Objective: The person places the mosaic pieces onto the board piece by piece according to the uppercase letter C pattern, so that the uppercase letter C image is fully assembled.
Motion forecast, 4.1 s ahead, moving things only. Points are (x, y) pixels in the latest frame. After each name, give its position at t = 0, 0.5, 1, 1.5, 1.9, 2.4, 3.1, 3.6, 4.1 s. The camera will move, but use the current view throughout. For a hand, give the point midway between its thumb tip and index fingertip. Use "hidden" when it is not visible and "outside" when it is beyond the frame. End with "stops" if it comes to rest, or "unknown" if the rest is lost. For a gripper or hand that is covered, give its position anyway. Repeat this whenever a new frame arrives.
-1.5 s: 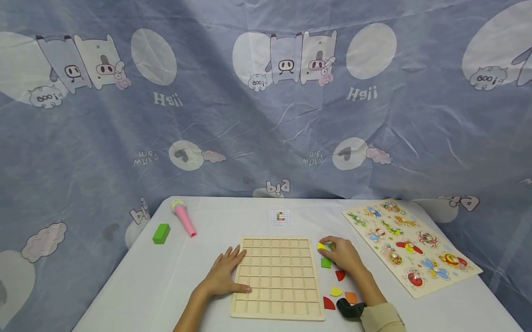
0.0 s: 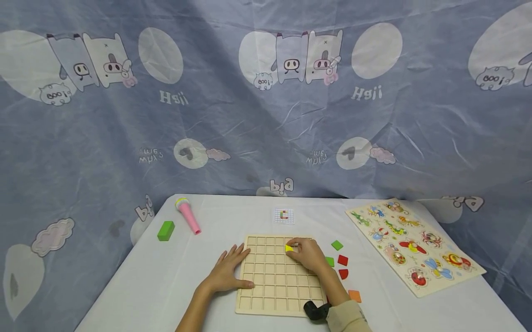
red square tile: (343, 260) (343, 260) (343, 260) (343, 260) (344, 257) (316, 243) (280, 246) stops
right hand: (292, 249) (294, 247) (326, 241) (350, 260) (351, 259) (323, 246) (287, 248) (286, 248) (296, 247)

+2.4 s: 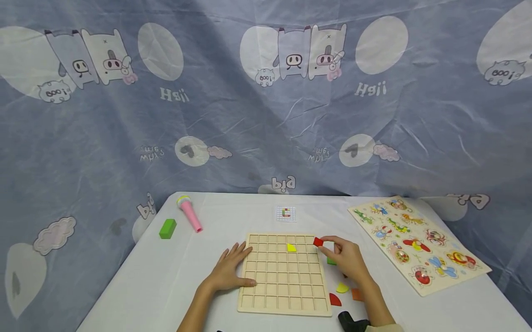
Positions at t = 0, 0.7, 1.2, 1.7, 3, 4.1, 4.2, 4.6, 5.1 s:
red square tile: (318, 242) (283, 245) stops
yellow quarter-circle tile: (343, 288) (343, 288) (343, 288) hidden (343, 287) (334, 274) stops
right hand: (326, 245) (289, 247) (288, 247) (299, 246) (345, 288) (337, 276) (339, 278) (345, 284) (343, 280)

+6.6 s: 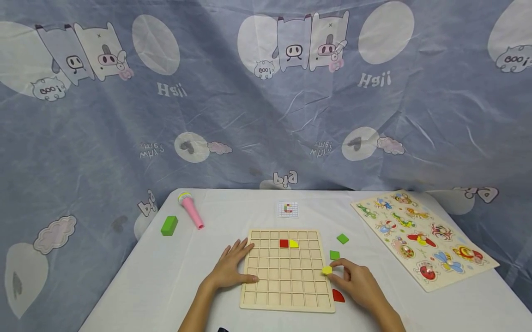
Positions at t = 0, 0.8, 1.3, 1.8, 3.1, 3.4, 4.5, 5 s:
yellow quarter-circle tile: (327, 270) (302, 253) (286, 237) (278, 242) stops
right hand: (335, 274) (309, 255) (294, 239) (285, 242) (282, 244) (283, 244) (293, 237) (321, 233)

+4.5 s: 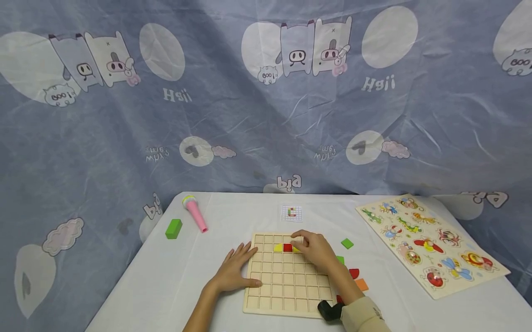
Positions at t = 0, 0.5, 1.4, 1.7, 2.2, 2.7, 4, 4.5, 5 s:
green square tile: (347, 243) (347, 243) (347, 243) (347, 244) (347, 244) (346, 246) (298, 244) (279, 248) (277, 251)
right hand: (297, 241) (325, 237) (356, 248) (356, 247) (356, 246) (355, 248) (307, 246) (289, 250) (285, 253)

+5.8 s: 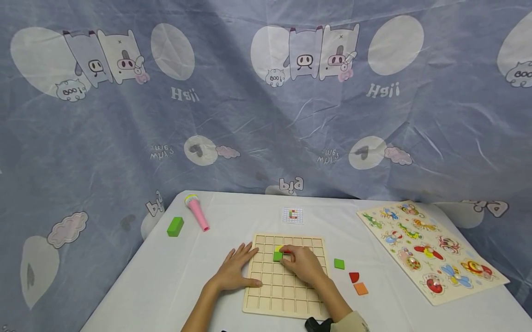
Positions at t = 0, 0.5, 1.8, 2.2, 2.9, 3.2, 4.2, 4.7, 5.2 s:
green square tile: (339, 264) (339, 264) (339, 264) (337, 264) (329, 256) (307, 257) (281, 269) stops
right hand: (285, 257) (287, 257) (348, 268) (347, 267) (338, 258) (316, 259) (290, 271) stops

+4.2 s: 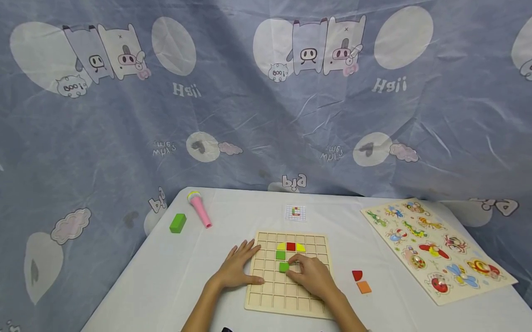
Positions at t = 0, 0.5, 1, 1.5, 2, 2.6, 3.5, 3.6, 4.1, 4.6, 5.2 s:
right hand: (292, 269) (290, 269) (289, 268) (289, 268) (289, 268) (289, 267) (290, 267) (291, 267) (327, 264) (359, 269) (360, 273)

